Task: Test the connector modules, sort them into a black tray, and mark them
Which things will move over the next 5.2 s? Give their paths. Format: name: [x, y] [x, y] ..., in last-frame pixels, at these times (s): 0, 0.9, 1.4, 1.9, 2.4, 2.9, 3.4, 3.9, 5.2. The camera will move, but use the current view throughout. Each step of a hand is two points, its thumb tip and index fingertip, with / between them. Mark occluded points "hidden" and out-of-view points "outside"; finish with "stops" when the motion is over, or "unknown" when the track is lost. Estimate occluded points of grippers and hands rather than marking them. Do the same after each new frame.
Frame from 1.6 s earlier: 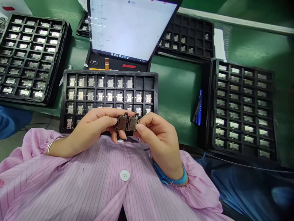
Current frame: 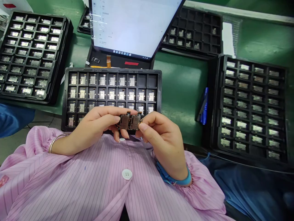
small metal connector module: [124, 122] [125, 121] [124, 122] [128, 90] [145, 81] [142, 81] stops
small metal connector module: [136, 122] [136, 122] [135, 122] [159, 85] [152, 81] stops
blue marker pen: [205, 106] [205, 106] [205, 106] [205, 106] [205, 106] [220, 101] [209, 100] [217, 89] hidden
left hand: [122, 118]/[139, 115] [122, 118]/[138, 114] [121, 118]/[138, 114] [130, 89]/[131, 90] [143, 80]/[143, 77] [146, 93]/[145, 83] [140, 104]/[137, 91] [98, 133]/[103, 121] [66, 100]/[66, 101]
right hand: [139, 123]/[143, 131] [140, 123]/[144, 131] [139, 122]/[143, 130] [163, 89]/[166, 95] [156, 82]/[159, 85] [202, 107]/[203, 106] [203, 105]/[202, 102] [200, 98]/[208, 101] unknown

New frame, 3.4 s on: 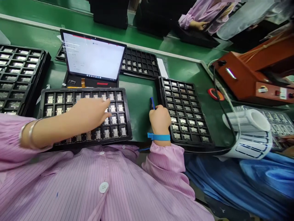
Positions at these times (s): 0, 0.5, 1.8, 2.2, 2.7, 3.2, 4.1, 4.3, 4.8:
blue marker pen: [153, 106] [151, 99] hidden outside outside [2, 81] [23, 83] [33, 83] [52, 84]
blue pen cap: hidden hidden [35, 119] [39, 116] stops
left hand: [109, 113]/[107, 104] [74, 144]/[80, 133] [42, 117]/[42, 118] [43, 116]/[44, 116] [45, 117]/[44, 116] stops
right hand: [156, 111]/[156, 109] [152, 106]/[155, 107] unknown

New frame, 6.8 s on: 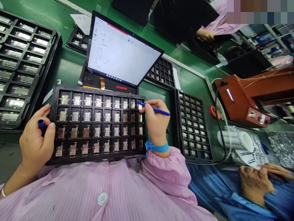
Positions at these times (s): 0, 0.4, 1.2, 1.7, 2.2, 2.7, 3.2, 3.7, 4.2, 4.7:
blue marker pen: [153, 108] [162, 109] [166, 127] [163, 127] [149, 127] [137, 124] [130, 126] [127, 123] [118, 122] [106, 121]
blue pen cap: [42, 125] [41, 125] [39, 124] [39, 124] [41, 125] [42, 124] [44, 124] [46, 124] [47, 124] [49, 124]
right hand: [147, 105]/[146, 106] [155, 106]/[154, 107] [160, 122]/[158, 123] [155, 122]/[154, 123] [142, 121]/[141, 122] [130, 120]/[129, 122] [122, 121]/[121, 121] [119, 119]/[117, 119] [109, 119]/[108, 118] [98, 117]/[96, 118]

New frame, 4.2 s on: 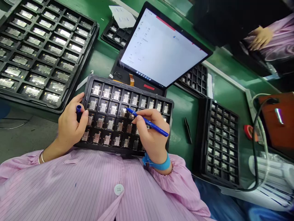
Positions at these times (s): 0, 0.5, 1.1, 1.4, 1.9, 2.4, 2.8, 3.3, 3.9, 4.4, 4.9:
blue marker pen: [147, 122] [136, 118] [125, 115] [114, 113] [114, 127] [118, 134] [121, 134] [132, 137] [145, 143] [153, 144] [160, 145]
blue pen cap: [79, 110] [80, 111] [81, 111] [82, 110] [77, 109] [78, 108] [78, 108] [77, 108] [76, 108] [74, 108] [73, 108]
left hand: [86, 112]/[86, 111] [87, 113]/[86, 111] [87, 112]/[86, 112] [87, 112]/[86, 111] [80, 111]/[84, 108] [81, 111]/[85, 104] [81, 110]/[84, 108] [81, 111]/[84, 107] [81, 111]/[83, 106] [82, 111]/[83, 107] [83, 111]/[82, 107]
right hand: [138, 117]/[137, 116] [127, 113]/[125, 114] [116, 110]/[114, 110] [105, 109]/[103, 109] [106, 121]/[104, 121] [109, 127]/[106, 127] [114, 128]/[111, 130] [124, 131]/[123, 132] [136, 134]/[135, 135] [145, 136]/[144, 137] [154, 139]/[153, 140]

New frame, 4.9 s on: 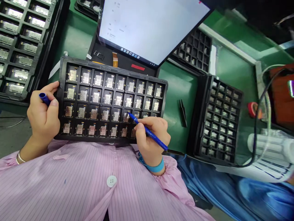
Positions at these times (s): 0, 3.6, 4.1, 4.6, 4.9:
blue marker pen: [147, 131] [171, 157] [157, 153] [149, 153] [150, 154]
right hand: [141, 125]/[139, 126] [162, 146]/[160, 147] [150, 144]/[148, 145] [140, 143]/[139, 145] [140, 143]/[139, 145]

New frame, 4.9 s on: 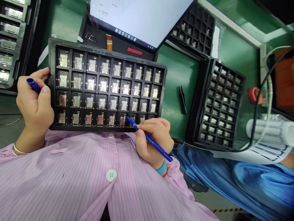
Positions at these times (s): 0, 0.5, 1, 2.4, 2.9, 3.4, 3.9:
blue marker pen: [149, 139] [134, 134] [123, 133] [92, 128] [79, 128] [98, 133] [188, 134]
blue pen cap: [34, 85] [36, 86] [39, 86] [44, 86] [42, 85] [40, 85] [40, 100]
left hand: [53, 90]/[46, 83] [52, 91]/[48, 84] [51, 90]/[50, 85] [51, 88]/[50, 73] [46, 87]/[50, 73] [42, 87]/[49, 75] [61, 104]/[46, 102]
right hand: [139, 129]/[137, 131] [126, 126]/[124, 128] [113, 124]/[111, 125] [85, 123]/[81, 123] [72, 123]/[65, 124] [91, 127]/[85, 123] [176, 128]/[186, 116]

